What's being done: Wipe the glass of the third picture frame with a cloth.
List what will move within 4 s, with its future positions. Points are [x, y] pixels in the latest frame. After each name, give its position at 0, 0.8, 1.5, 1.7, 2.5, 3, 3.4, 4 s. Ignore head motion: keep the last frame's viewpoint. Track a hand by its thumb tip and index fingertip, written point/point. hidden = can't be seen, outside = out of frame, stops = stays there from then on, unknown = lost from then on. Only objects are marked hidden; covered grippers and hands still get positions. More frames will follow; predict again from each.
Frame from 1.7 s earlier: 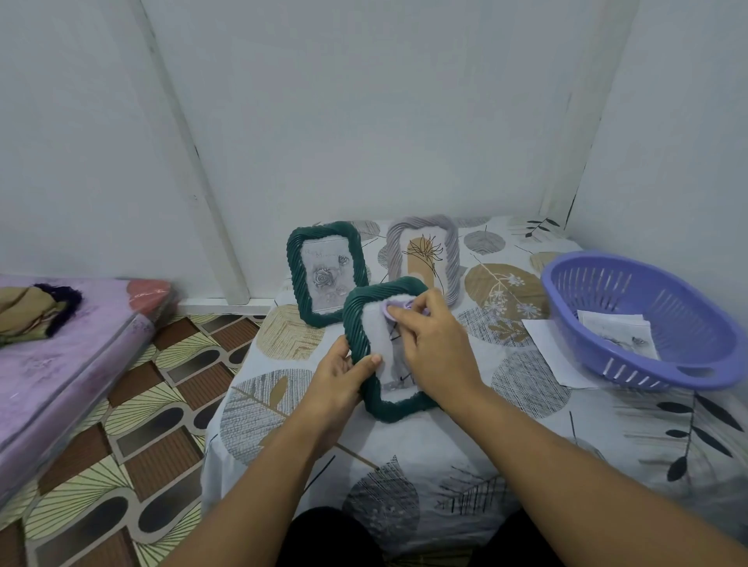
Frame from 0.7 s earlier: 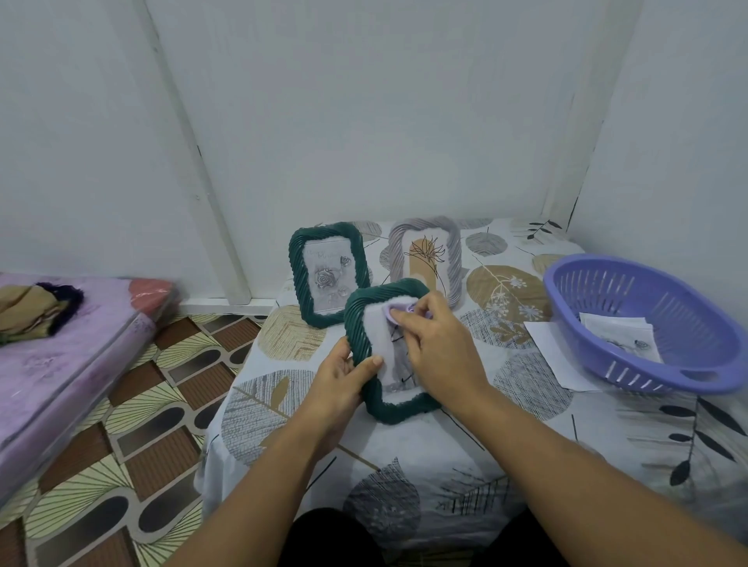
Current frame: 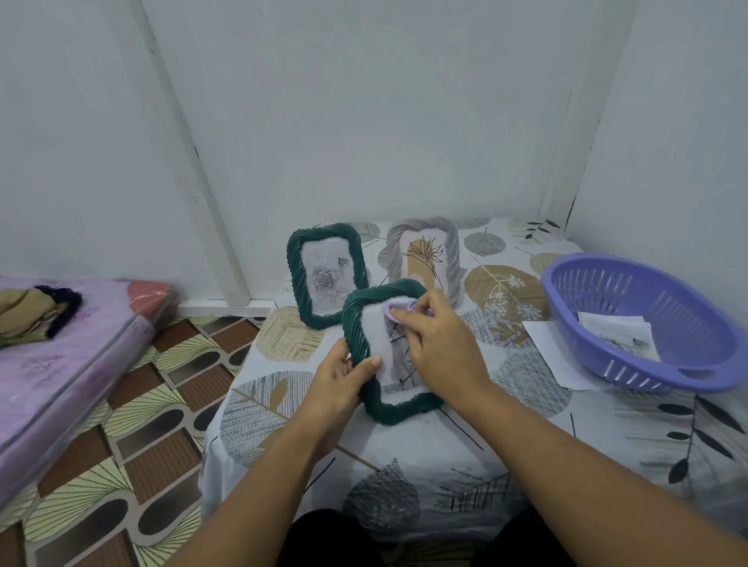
lilac cleaning cloth: [399, 309] [411, 310] [412, 313] [408, 318] [405, 318] [396, 332] stops
right hand: [402, 321]/[390, 307] [413, 318]/[405, 306] [414, 321]/[406, 309] [415, 327]/[404, 313] [412, 329]/[401, 316] [403, 347]/[392, 332] [408, 339]/[396, 327] [406, 341]/[393, 327]

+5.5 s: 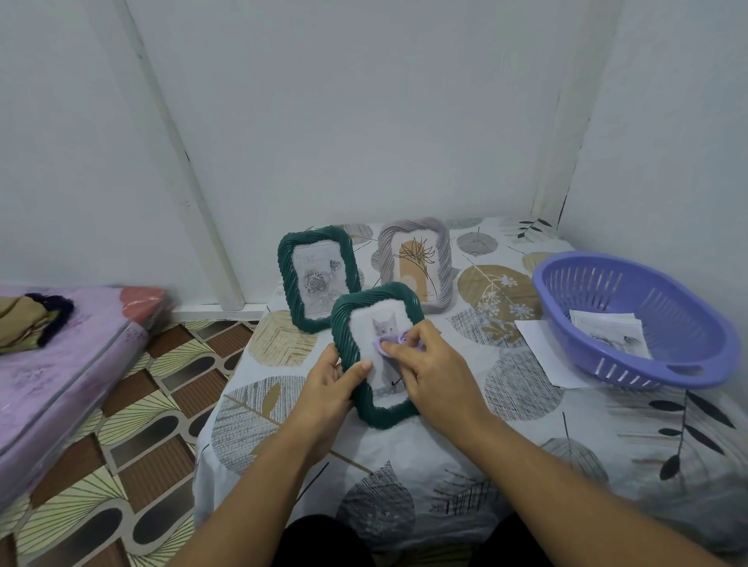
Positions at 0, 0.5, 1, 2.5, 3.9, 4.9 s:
lilac cleaning cloth: [388, 344] [391, 336] [394, 346] [410, 340] [405, 358] [415, 354]
right hand: [393, 356]/[382, 342] [397, 346]/[386, 331] [389, 363]/[380, 346] [411, 350]/[401, 335] [404, 373]/[393, 359] [413, 365]/[403, 351]

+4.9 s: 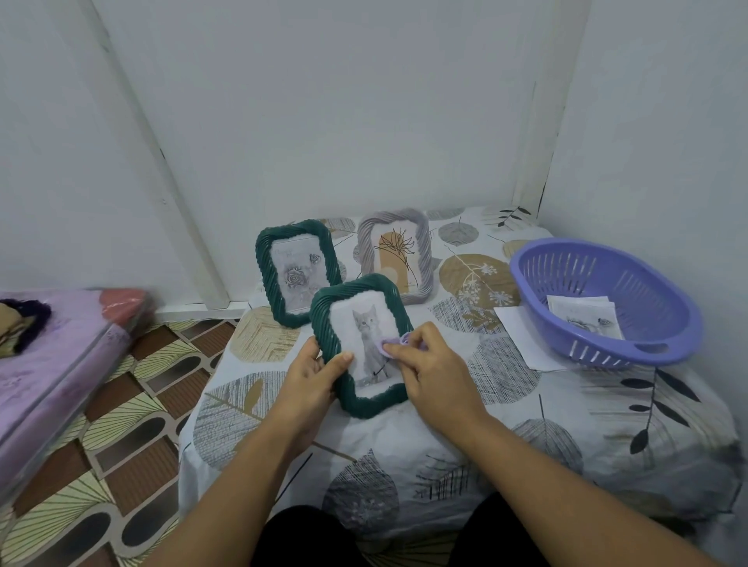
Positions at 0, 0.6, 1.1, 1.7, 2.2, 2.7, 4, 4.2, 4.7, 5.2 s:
lilac cleaning cloth: [394, 344] [389, 349] [398, 345] [401, 347] [403, 349] [447, 370] [441, 365] [438, 368] [436, 369] [387, 352]
right hand: [392, 355]/[383, 341] [392, 358]/[384, 350] [398, 356]/[391, 346] [404, 356]/[394, 347] [404, 359]/[395, 350] [396, 378]/[382, 369] [396, 377]/[380, 366] [387, 388]/[371, 377] [383, 390]/[367, 378] [393, 365]/[378, 351]

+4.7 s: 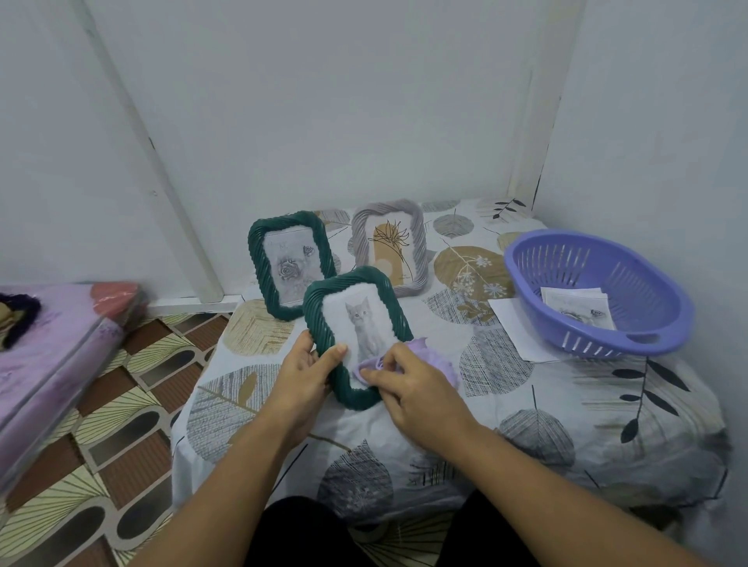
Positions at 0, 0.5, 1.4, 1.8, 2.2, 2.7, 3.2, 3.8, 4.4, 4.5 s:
green rope-edged frame with cat picture: [359, 338] [360, 336] [310, 297] [399, 248] [498, 156] [511, 155] [499, 190] [494, 207] [536, 196] [536, 196]
lilac cleaning cloth: [430, 361] [381, 345] [415, 358] stops
left hand: [344, 350]/[342, 332] [345, 349]/[343, 330] [289, 308]/[297, 288] [360, 262]/[371, 250] [443, 201]/[441, 197] [464, 194]/[466, 189] [462, 226]/[466, 219] [458, 237]/[439, 233] [482, 254]/[481, 253] [488, 277]/[488, 282]
right hand: [376, 382]/[360, 370] [387, 357]/[372, 343] [410, 304]/[409, 303] [452, 213]/[404, 235] [520, 159]/[492, 176] [526, 170]/[530, 177] [503, 217]/[513, 208] [503, 237]/[511, 229] [536, 257]/[539, 264] [539, 271]/[548, 285]

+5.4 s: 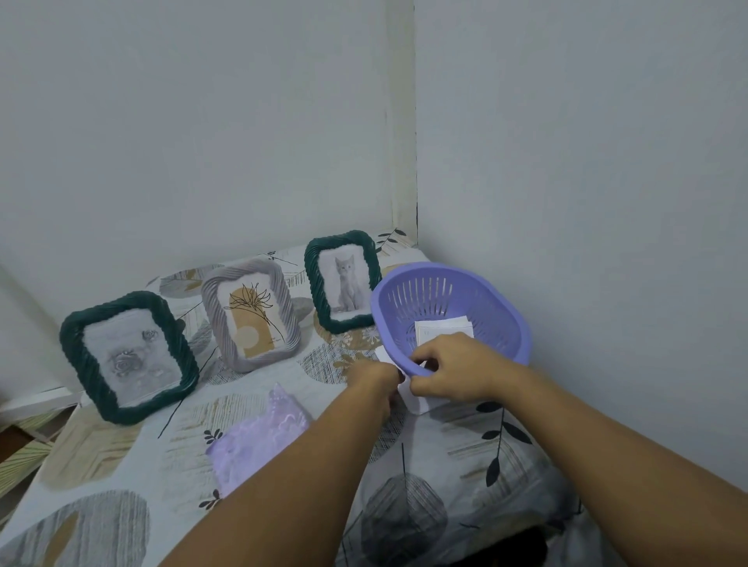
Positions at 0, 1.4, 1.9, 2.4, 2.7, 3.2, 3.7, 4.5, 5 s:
stack of white paper rose prints: [408, 387] [397, 348] [327, 332] [349, 311] [360, 314] [319, 294] [361, 321] [436, 346] [434, 352]
purple plastic basket: [450, 326] [465, 321] [447, 329] [445, 338] stops
left hand: [399, 384]/[391, 378] [391, 370]/[387, 362] [320, 354]/[311, 346] [341, 339]/[342, 326] [334, 319]/[310, 308] [318, 301]/[321, 300] [337, 307]/[336, 310] [385, 334]/[376, 348] [356, 309]/[349, 326]
right hand: [413, 383]/[422, 386] [434, 366]/[447, 370] [418, 389]/[438, 387] [371, 299]/[388, 329] [387, 303]/[398, 328] [328, 323]/[325, 303] [381, 308]/[381, 312] [456, 335]/[461, 334] [449, 288]/[448, 276]

